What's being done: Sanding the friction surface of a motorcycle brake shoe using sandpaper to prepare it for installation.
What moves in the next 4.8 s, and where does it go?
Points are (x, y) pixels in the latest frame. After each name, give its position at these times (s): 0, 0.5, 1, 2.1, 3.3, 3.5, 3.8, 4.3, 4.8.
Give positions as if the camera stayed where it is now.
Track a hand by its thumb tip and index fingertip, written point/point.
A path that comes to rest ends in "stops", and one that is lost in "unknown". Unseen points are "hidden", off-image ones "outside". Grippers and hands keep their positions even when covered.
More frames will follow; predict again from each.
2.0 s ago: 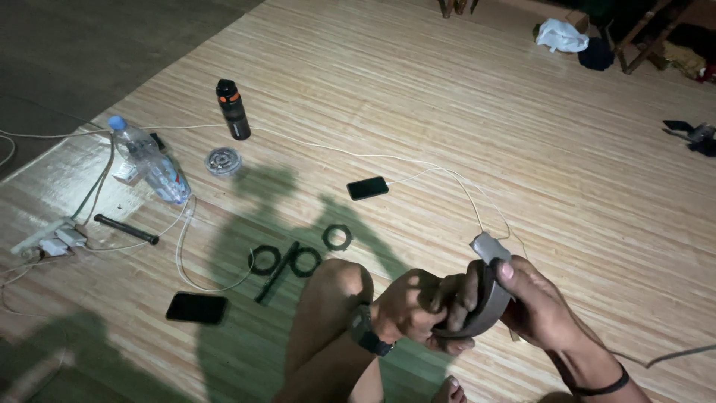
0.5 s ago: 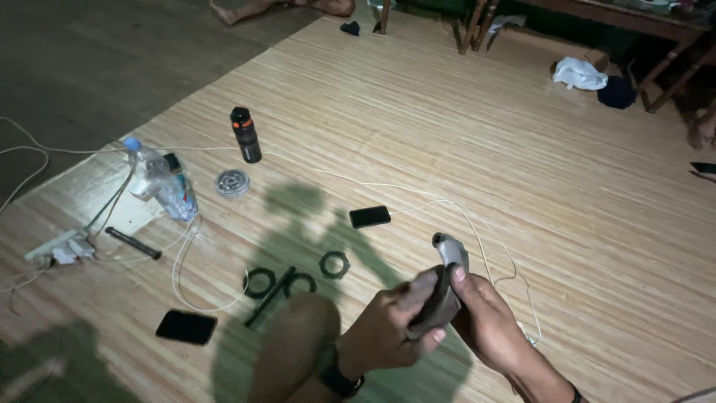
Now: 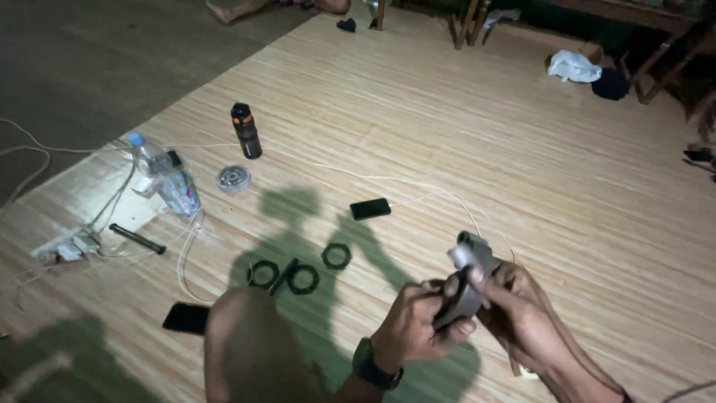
curved metal brake shoe: (463, 291) (403, 276) (415, 255) (488, 260) (476, 261) (463, 252) (466, 276) (459, 272) (454, 243)
small piece of gray sandpaper: (463, 259) (403, 262) (421, 224) (507, 222) (490, 216) (457, 263) (483, 228) (476, 236) (540, 220)
left hand: (470, 325)/(463, 314) (388, 296)/(389, 285) (410, 289)/(394, 284) (471, 263)/(438, 300) (453, 269)/(422, 297) (441, 257)/(426, 293) (452, 272)/(431, 307) (453, 267)/(440, 309) (434, 249)/(440, 291)
right hand: (477, 279)/(472, 297) (401, 275)/(382, 279) (427, 226)/(401, 251) (513, 227)/(490, 250) (505, 217)/(470, 241) (433, 279)/(454, 264) (483, 234)/(474, 267) (472, 250)/(471, 269) (526, 219)/(490, 216)

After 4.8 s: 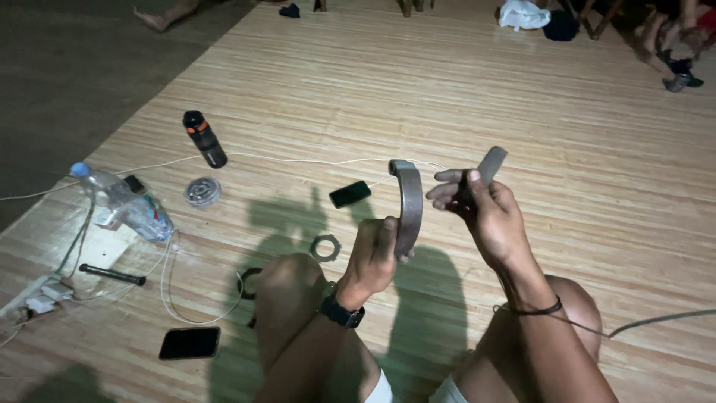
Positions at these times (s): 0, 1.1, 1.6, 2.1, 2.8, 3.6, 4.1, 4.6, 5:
curved metal brake shoe: (409, 208) (410, 183) (428, 253) (395, 192) (393, 195) (420, 212) (415, 220) (420, 211) (425, 213)
small piece of gray sandpaper: (488, 168) (435, 216) (464, 233) (633, 194) (470, 183) (430, 226) (430, 230) (434, 229) (435, 221)
left hand: (391, 218)/(406, 258) (359, 205)/(380, 190) (421, 259)/(402, 278) (395, 233)/(400, 214) (391, 223)/(396, 227) (430, 260)/(407, 237) (433, 258)/(404, 229) (422, 249)/(417, 234) (421, 257)/(418, 244)
right hand: (473, 170)/(441, 175) (427, 217)/(422, 202) (457, 242)/(424, 240) (597, 174)/(635, 145) (460, 194)/(450, 189) (430, 206)/(428, 251) (413, 216)/(420, 257) (415, 226)/(419, 245) (424, 213)/(422, 236)

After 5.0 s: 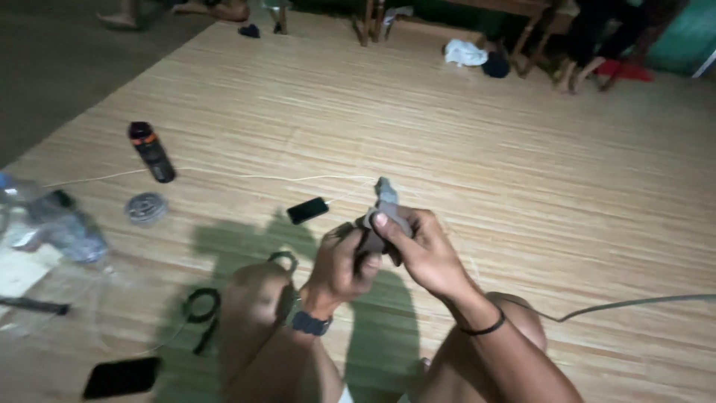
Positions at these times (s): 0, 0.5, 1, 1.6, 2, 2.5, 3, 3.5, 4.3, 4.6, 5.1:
curved metal brake shoe: (380, 218) (375, 222) (356, 216) (353, 219) (346, 217) (352, 225) (345, 228) (348, 222) (351, 216) (355, 214) (360, 218)
small piece of gray sandpaper: (389, 226) (407, 185) (392, 200) (376, 209) (352, 214) (350, 218) (357, 213) (360, 217) (358, 216) (365, 216) (368, 216)
left hand: (377, 260)/(374, 249) (363, 230)/(375, 250) (349, 220)/(357, 240) (352, 224)/(353, 245) (353, 220)/(344, 248) (362, 234)/(358, 237) (356, 229)/(346, 249) (352, 225)/(345, 239) (348, 225)/(350, 240) (356, 222)/(350, 233) (357, 221)/(352, 238)
right hand: (379, 218)/(378, 241) (417, 195)/(411, 209) (390, 215)/(395, 182) (380, 208)/(370, 206) (365, 220)/(357, 217) (364, 225)/(353, 210) (374, 224)/(364, 206) (373, 224)/(372, 216) (372, 227)/(377, 224) (380, 225)/(382, 223) (379, 224)/(384, 225)

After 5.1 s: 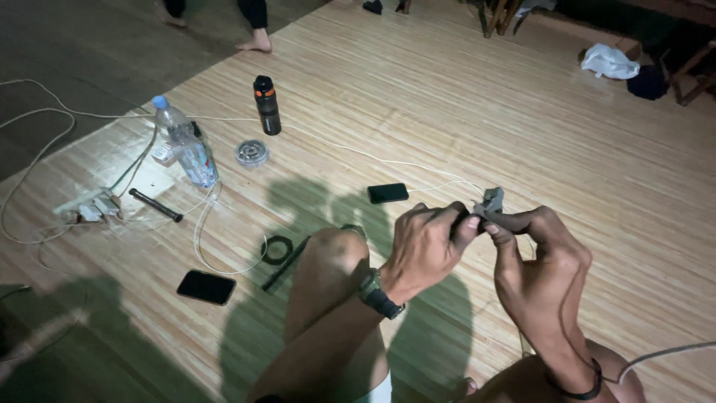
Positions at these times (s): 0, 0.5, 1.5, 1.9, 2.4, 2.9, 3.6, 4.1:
curved metal brake shoe: (474, 215) (476, 218) (473, 228) (468, 229) hidden hidden (519, 246) (507, 239)
small piece of gray sandpaper: (486, 215) (485, 220) (536, 215) (520, 246) hidden hidden (582, 223) (545, 273)
left hand: (473, 216)/(457, 232) (472, 222)/(459, 232) (460, 218)/(445, 249) (460, 238)/(468, 237) unknown
right hand: (495, 226)/(501, 229) (491, 229)/(494, 230) (529, 223)/(540, 208) (504, 260)/(511, 257) (576, 275)/(580, 262) (571, 267)/(584, 253) (575, 222)/(574, 233) (513, 274)/(525, 229)

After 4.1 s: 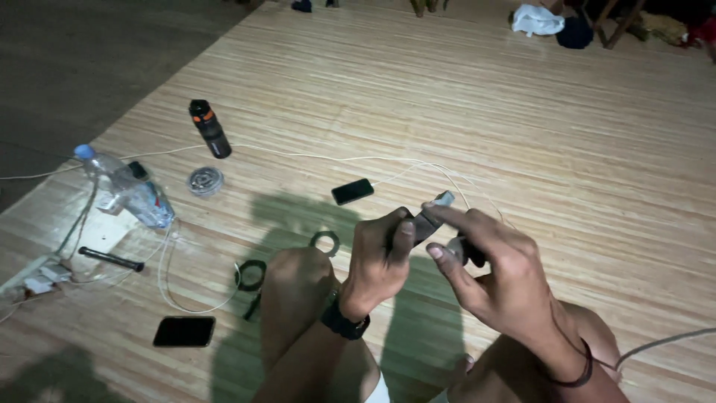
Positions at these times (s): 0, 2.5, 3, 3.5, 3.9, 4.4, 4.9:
curved metal brake shoe: (422, 223) hidden hidden (426, 279) (388, 261) (373, 246) (390, 254)
small piece of gray sandpaper: (458, 249) hidden hidden hidden hidden hidden (437, 231)
left hand: (413, 225)/(410, 244) (267, 334)/(262, 326) (362, 287)/(374, 279) (387, 281)/(410, 325) (375, 240)/(383, 295) (373, 223)/(367, 265) (396, 226)/(387, 267)

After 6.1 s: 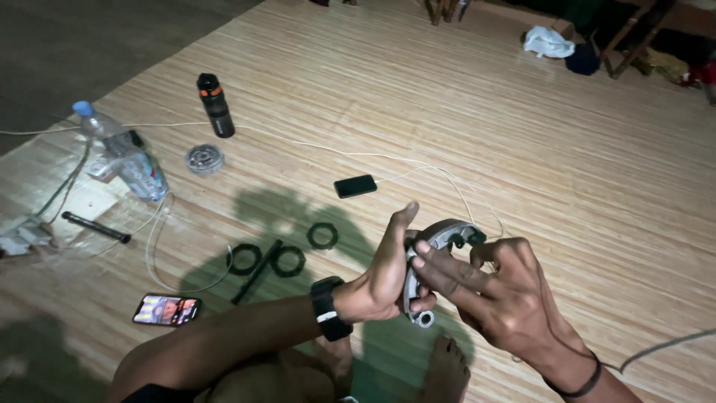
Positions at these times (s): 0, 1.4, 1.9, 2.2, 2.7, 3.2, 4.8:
curved metal brake shoe: (426, 246) (422, 256) (420, 255) (419, 251) (429, 244) (445, 238) (440, 192)
small piece of gray sandpaper: (418, 252) (410, 272) (424, 263) (406, 266) (494, 228) (445, 221) (438, 178)
left hand: (410, 203)/(418, 269) (390, 196)/(430, 268) (390, 196)/(427, 271) (381, 195)/(427, 267) (414, 211)/(434, 260) (396, 207)/(486, 202) (415, 247)/(417, 238)
right hand: (436, 297)/(418, 268) (424, 302)/(416, 283) (452, 271)/(417, 274) (416, 307)/(405, 280) (501, 241)/(504, 230) (455, 256)/(451, 237) (432, 276)/(442, 202)

